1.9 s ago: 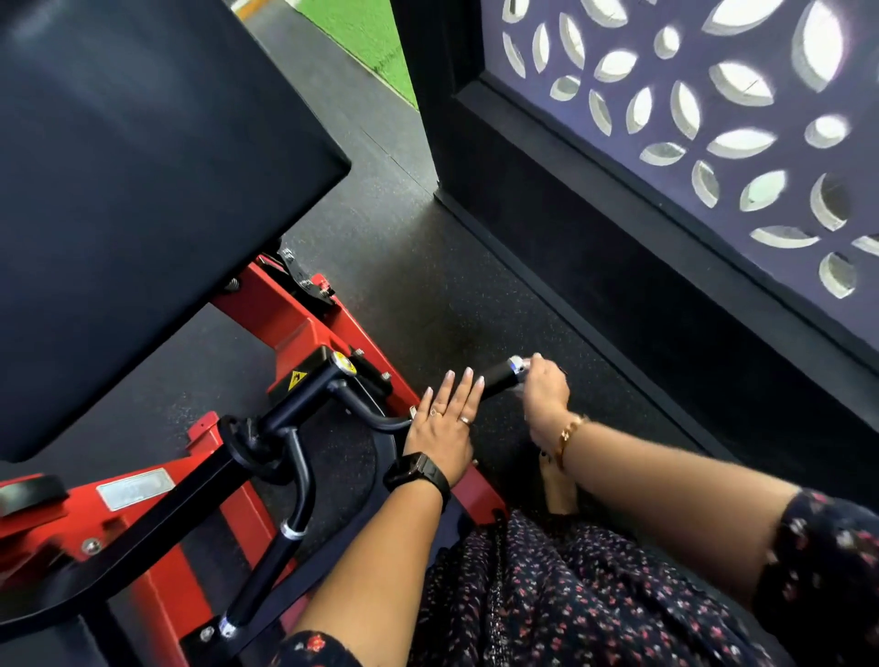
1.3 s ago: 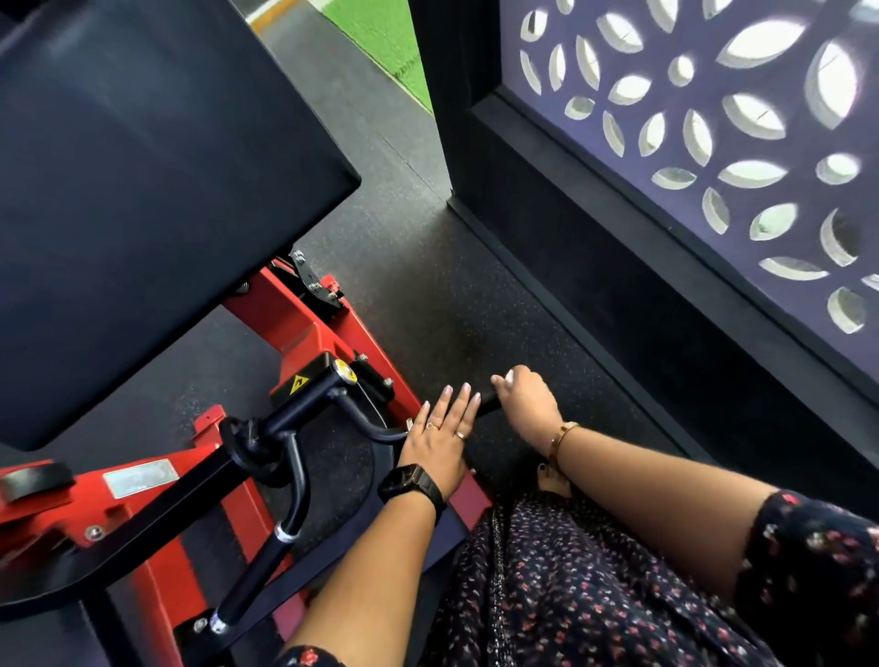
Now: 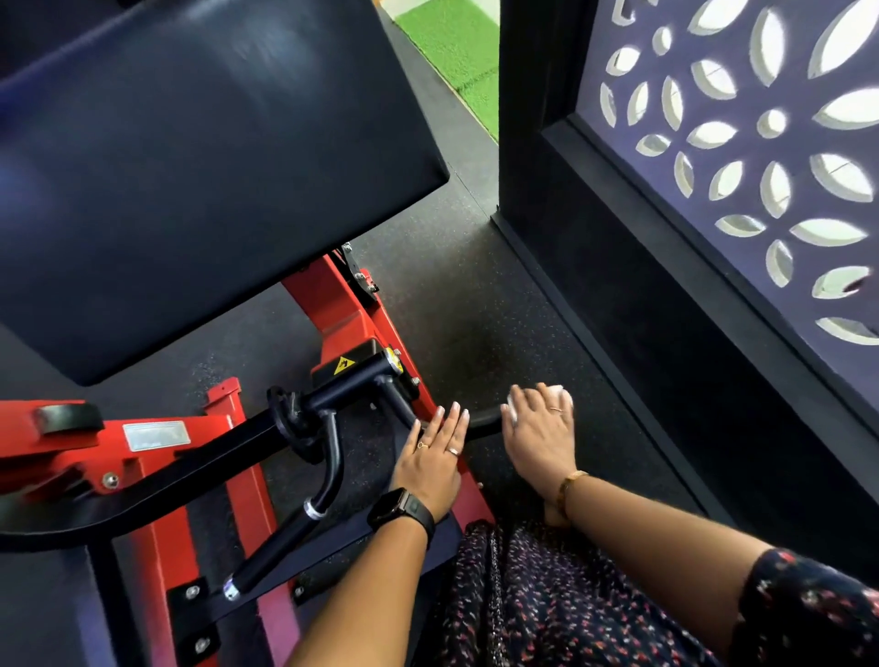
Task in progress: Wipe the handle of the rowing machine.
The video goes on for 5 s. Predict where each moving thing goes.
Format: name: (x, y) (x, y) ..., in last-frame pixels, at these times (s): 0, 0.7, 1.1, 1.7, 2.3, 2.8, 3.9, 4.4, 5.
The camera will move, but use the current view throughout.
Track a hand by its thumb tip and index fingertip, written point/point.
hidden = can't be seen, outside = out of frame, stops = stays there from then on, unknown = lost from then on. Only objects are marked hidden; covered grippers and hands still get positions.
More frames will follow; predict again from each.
white wet wipe: (538, 399) (559, 389) (511, 418) (432, 441) (550, 412) hidden (560, 406) (504, 413) (414, 424)
left hand: (453, 456)/(460, 403) (460, 460)/(459, 400) (455, 461)/(456, 400) (406, 456)/(401, 407) (450, 452)/(453, 397) (459, 472)/(471, 406) (465, 459)/(486, 407) (436, 461)/(450, 406) (393, 395)/(400, 411)
right hand: (506, 402)/(514, 388) (519, 390)/(527, 405) (506, 449)/(494, 412) (430, 448)/(436, 424) (550, 421)/(548, 390) (490, 410)/(495, 413) (593, 398)/(553, 386) (473, 420)/(483, 393) (427, 381)/(392, 408)

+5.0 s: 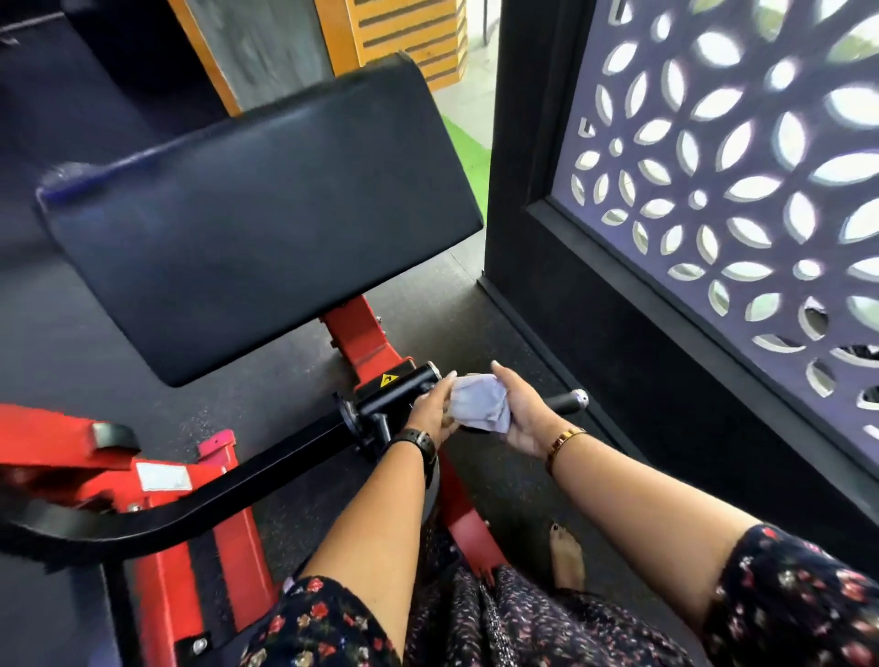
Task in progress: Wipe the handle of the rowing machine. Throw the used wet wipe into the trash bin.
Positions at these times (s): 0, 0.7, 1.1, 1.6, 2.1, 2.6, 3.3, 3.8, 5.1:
white wet wipe: (478, 402) (372, 391) (325, 423) (290, 625) outside hidden hidden hidden hidden
left hand: (456, 382)/(466, 392) (351, 381)/(358, 384) (256, 427)/(306, 416) outside/(261, 636) outside unknown
right hand: (488, 365)/(461, 387) (387, 394)/(379, 388) (352, 370)/(335, 402) (312, 525)/(287, 575) outside outside unknown

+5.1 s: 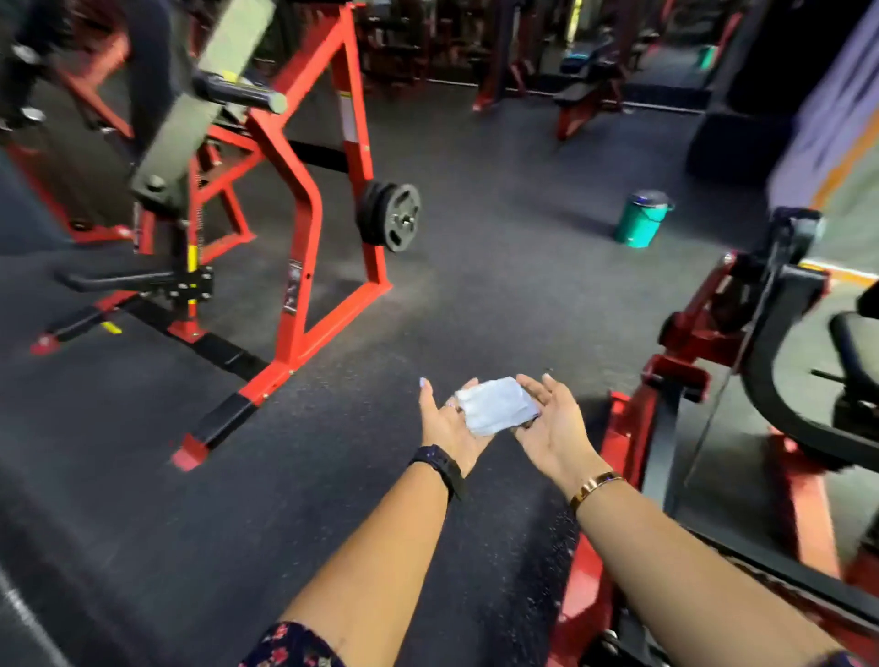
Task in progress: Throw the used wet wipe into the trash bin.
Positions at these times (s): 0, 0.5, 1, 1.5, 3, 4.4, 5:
white wet wipe: (496, 406) (488, 379) (419, 316) (418, 232) (570, 113) (630, 74) (661, 67)
right hand: (538, 379)/(515, 382) (538, 355)/(513, 357) (467, 294)/(442, 301) (454, 217)/(434, 222) (597, 104)/(583, 107) (648, 69)/(638, 74) (678, 62)/(670, 65)

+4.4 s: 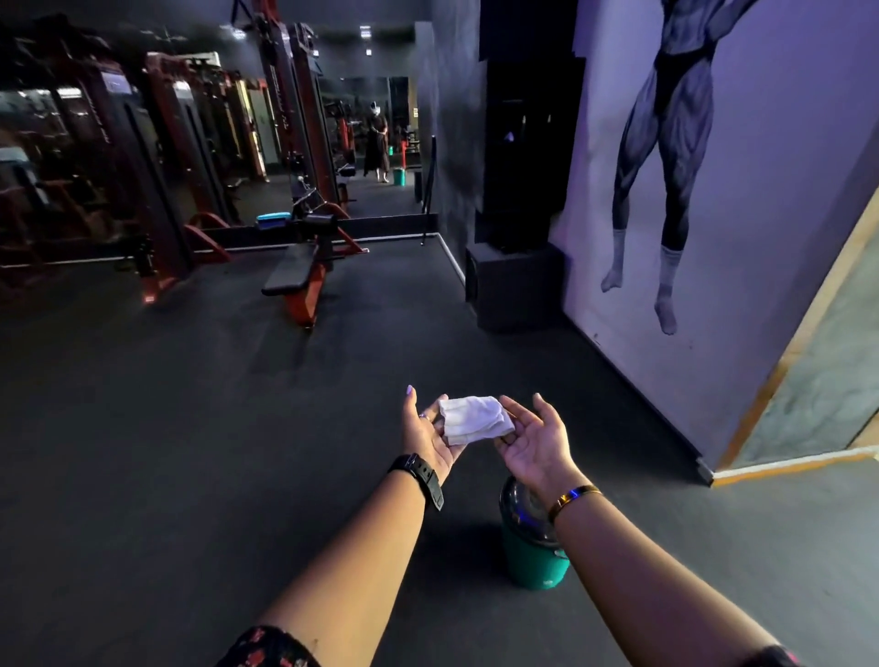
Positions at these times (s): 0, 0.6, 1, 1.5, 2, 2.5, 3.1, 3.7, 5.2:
white wet wipe: (475, 419) (489, 309) (475, 282) (505, 265) (553, 263) (555, 284) (554, 303) (595, 308) (605, 305)
left hand: (416, 385)/(455, 397) (456, 284)/(481, 297) (451, 258)/(473, 273) (489, 242)/(506, 257) (550, 242)/(561, 256) (574, 262)/(568, 276) (577, 283)/(566, 298) (618, 288)/(606, 303) (628, 285)/(617, 301)
right hand: (527, 397)/(495, 405) (524, 296)/(504, 301) (505, 276)/(490, 276) (531, 262)/(519, 262) (576, 262)/(565, 259) (559, 290)/(559, 286) (556, 308)/(556, 303) (601, 314)/(600, 307) (609, 309)/(610, 303)

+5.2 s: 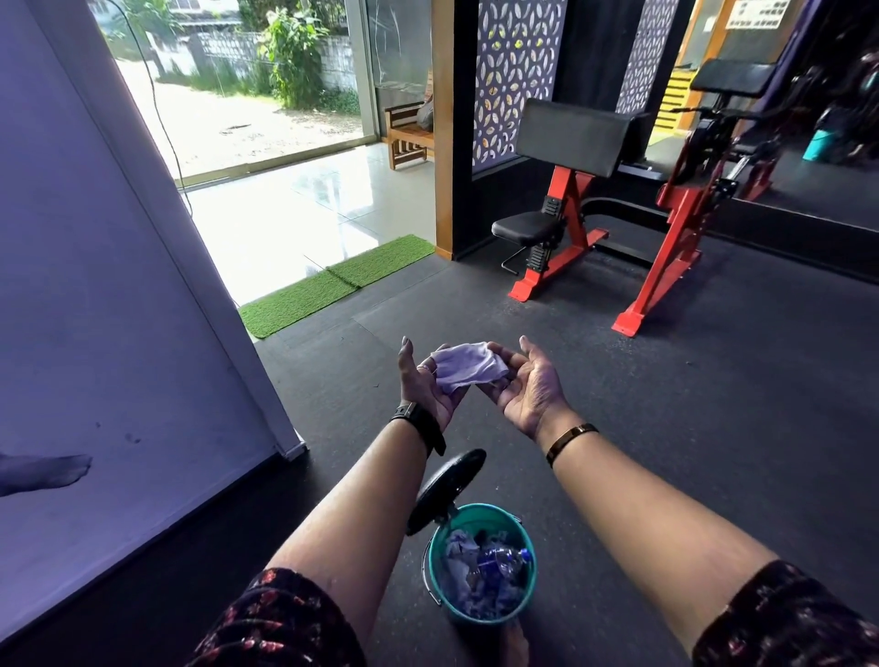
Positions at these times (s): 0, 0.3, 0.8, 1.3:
white wet wipe: (468, 364) (486, 391) (520, 504) (533, 525)
left hand: (413, 339)/(457, 350) (430, 362)/(474, 374) (475, 471)/(515, 494) (490, 492)/(523, 512)
right hand: (518, 339)/(487, 347) (533, 364)/(504, 372) (559, 470)/(538, 483) (561, 498)/(544, 508)

